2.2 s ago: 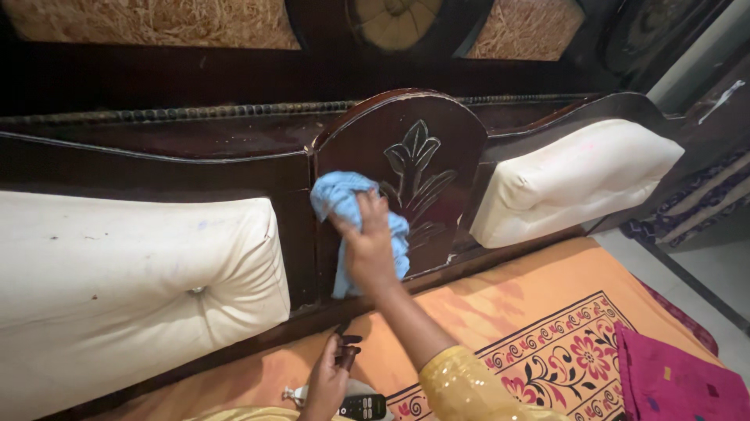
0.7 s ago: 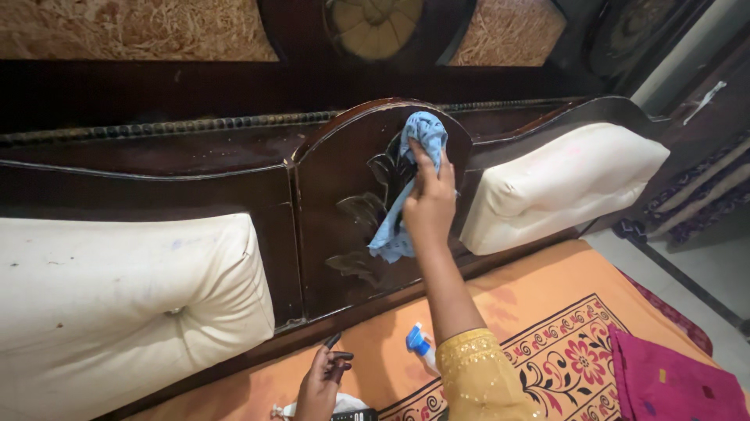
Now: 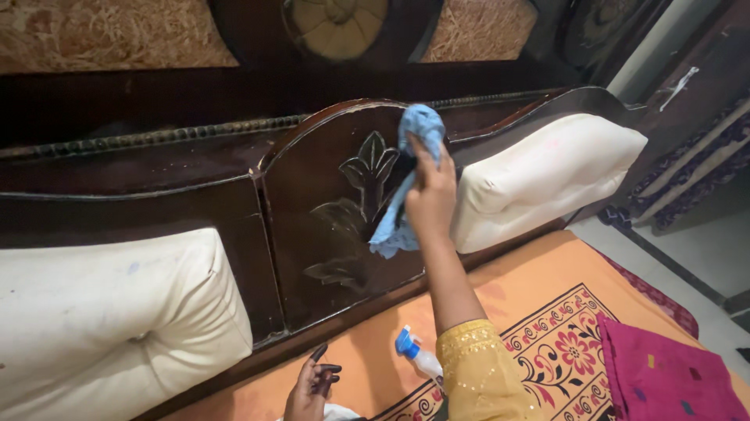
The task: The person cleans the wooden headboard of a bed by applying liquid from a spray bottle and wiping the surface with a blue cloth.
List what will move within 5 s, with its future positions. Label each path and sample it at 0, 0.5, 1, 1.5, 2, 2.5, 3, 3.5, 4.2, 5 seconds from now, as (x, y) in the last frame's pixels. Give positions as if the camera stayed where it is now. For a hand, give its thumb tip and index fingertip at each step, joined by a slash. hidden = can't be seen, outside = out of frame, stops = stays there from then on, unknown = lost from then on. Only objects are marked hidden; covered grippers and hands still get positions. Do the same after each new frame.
blue cloth with dark trim: (410, 170) (363, 226) (373, 228) (392, 244) (382, 196) (399, 218) (345, 248) (387, 283) (318, 311) (376, 302)
left hand: (328, 375)/(321, 349) (331, 375)/(325, 352) (329, 373)/(323, 349) (331, 376)/(326, 351) (332, 376)/(325, 350) (333, 375)/(328, 352) (329, 378)/(325, 356) (327, 379)/(324, 359) (316, 383)/(310, 359) (323, 374)/(318, 357)
right hand: (423, 183)/(414, 139) (368, 241)/(366, 201) (383, 248)/(371, 211) (401, 230)/(411, 200) (371, 217)/(371, 187) (417, 195)/(427, 158) (349, 271)/(337, 252) (392, 266)/(412, 239) (331, 337)/(316, 323) (380, 298)/(390, 275)

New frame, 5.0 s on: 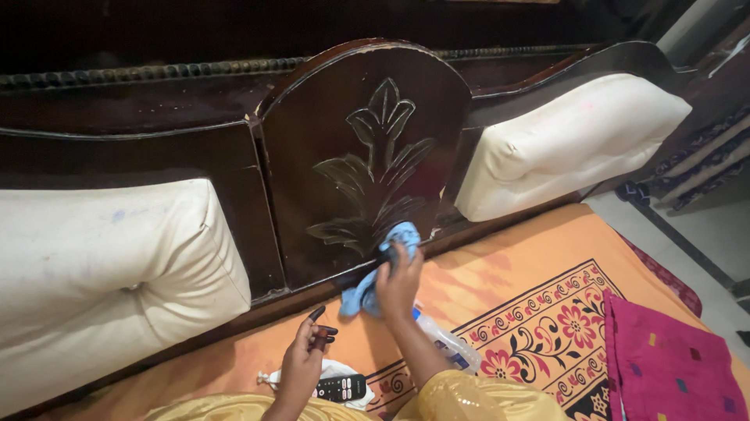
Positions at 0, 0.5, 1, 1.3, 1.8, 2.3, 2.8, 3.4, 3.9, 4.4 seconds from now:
blue cloth with dark trim: (381, 269) (342, 275) (399, 280) (383, 265) (331, 295) (316, 325) (362, 351) (347, 335) (356, 327) (371, 319)
left hand: (323, 335)/(319, 319) (307, 333)/(310, 318) (307, 334)/(312, 317) (309, 332)/(313, 316) (282, 335)/(277, 322) (278, 337)/(274, 324) (317, 331)/(299, 311) (290, 329)/(290, 310) (346, 341)/(327, 326) (311, 312)/(322, 304)
right hand: (385, 264)/(397, 242) (342, 299)/(334, 285) (405, 264)/(411, 247) (376, 279)/(379, 260) (306, 338)/(310, 306) (326, 311)/(318, 290) (368, 302)/(350, 295) (368, 301)/(364, 290) (383, 285)/(378, 281) (426, 276)/(424, 272)

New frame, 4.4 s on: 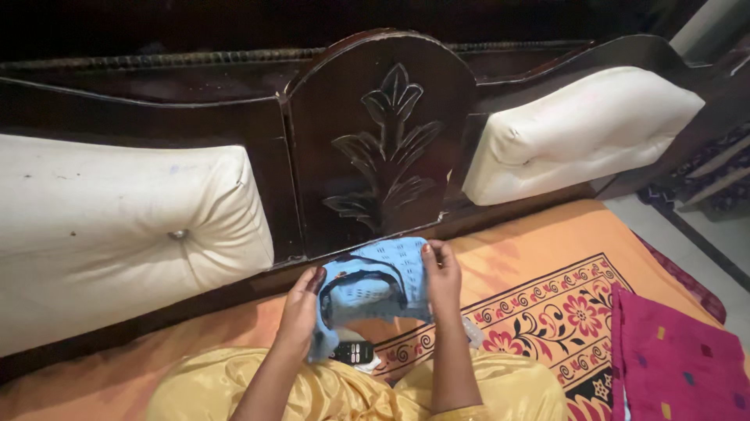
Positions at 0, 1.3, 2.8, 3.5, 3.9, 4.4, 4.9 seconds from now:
blue cloth with dark trim: (373, 284) (341, 304) (436, 280) (516, 274) (512, 302) stops
blue cloth: hidden hidden (308, 330) (317, 309) (355, 284) (347, 291) (383, 276)
left hand: (319, 274)/(329, 269) (308, 232)/(318, 230) (379, 296)/(369, 279) (303, 272)/(312, 261) (331, 242)/(340, 234) (323, 264)/(337, 263) (324, 288)/(335, 293)
right hand: (425, 250)/(424, 246) (389, 288)/(392, 293) (480, 273)/(465, 227) (553, 272)/(617, 268) (379, 308)/(382, 281) (407, 254)/(408, 230) (412, 244)/(398, 237)

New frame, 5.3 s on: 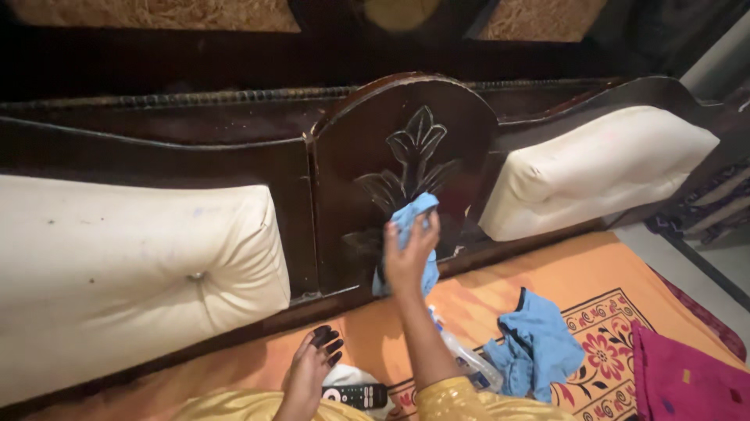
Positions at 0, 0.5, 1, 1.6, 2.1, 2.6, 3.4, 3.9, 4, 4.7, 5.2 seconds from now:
blue cloth: (412, 232) (394, 224) (417, 214) (405, 181) (399, 170) (333, 214) (292, 199) (303, 182) (322, 191) (344, 314) (295, 247)
left hand: (315, 342)/(325, 330) (320, 337)/(327, 327) (322, 337)/(329, 329) (326, 335)/(332, 326) (329, 335)/(335, 326) (327, 338)/(336, 324) (336, 337)/(342, 323) (328, 332)/(335, 322) (327, 332)/(336, 322) (295, 348)/(304, 353) (291, 337)/(312, 337)
right hand: (393, 227)/(417, 213) (382, 236)/(377, 209) (400, 215)/(399, 184) (375, 161)/(369, 133) (371, 137)/(360, 104) (312, 162)/(300, 123) (214, 184)/(215, 164) (253, 189)/(198, 175) (279, 195)/(236, 177) (311, 322)/(292, 306) (307, 220)/(299, 196)

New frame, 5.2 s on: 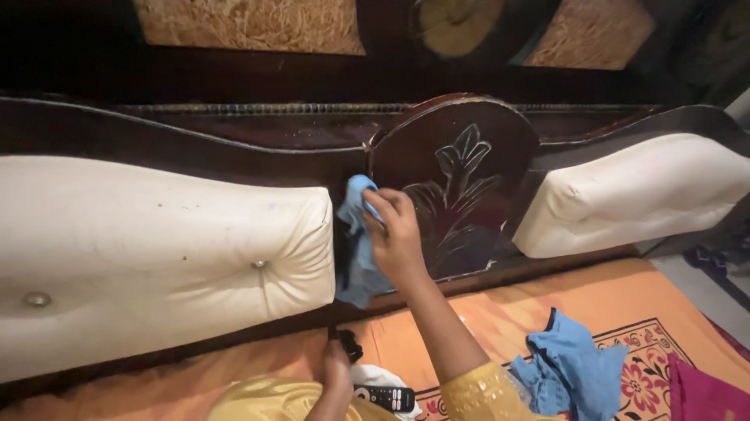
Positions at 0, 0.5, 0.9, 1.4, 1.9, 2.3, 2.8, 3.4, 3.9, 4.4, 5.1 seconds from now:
blue cloth: (359, 240) (350, 292) (372, 260) (362, 235) (356, 305) (385, 271) (401, 230) (414, 302) (445, 296) (420, 262) (383, 241)
left hand: (330, 331)/(348, 333) (332, 340)/(340, 350) (333, 335)/(344, 340) (340, 337)/(353, 340) (337, 343)/(343, 346) (334, 337)/(338, 338) (337, 341)/(344, 344) (331, 332)/(346, 340) stops
right hand: (370, 218)/(367, 196) (357, 291)/(343, 275) (382, 240)/(376, 223) (360, 233)/(349, 211) (358, 310)/(345, 294) (400, 258)/(393, 240) (381, 232)/(378, 198) (412, 307)/(402, 292) (474, 273)/(490, 265) (427, 275)/(409, 253) (387, 250)/(370, 227)

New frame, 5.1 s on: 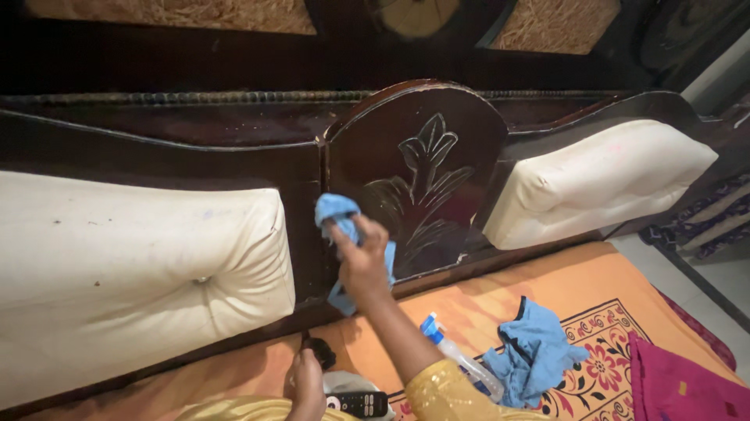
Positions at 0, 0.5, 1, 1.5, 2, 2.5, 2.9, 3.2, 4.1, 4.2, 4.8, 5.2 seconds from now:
blue cloth: (346, 240) (431, 219) (382, 192) (415, 168) (431, 160) (470, 193) (467, 207) (447, 267) (462, 211) (449, 233) (457, 185) (389, 225)
right hand: (351, 249)/(331, 227) (460, 193)/(491, 169) (394, 189)/(393, 160) (428, 132)/(450, 84) (382, 137)/(353, 106) (494, 148)/(505, 109) (487, 186)/(503, 153) (463, 248)/(474, 221) (452, 232)/(465, 208) (442, 251)/(452, 233) (468, 192)/(471, 167) (397, 220)/(401, 199)

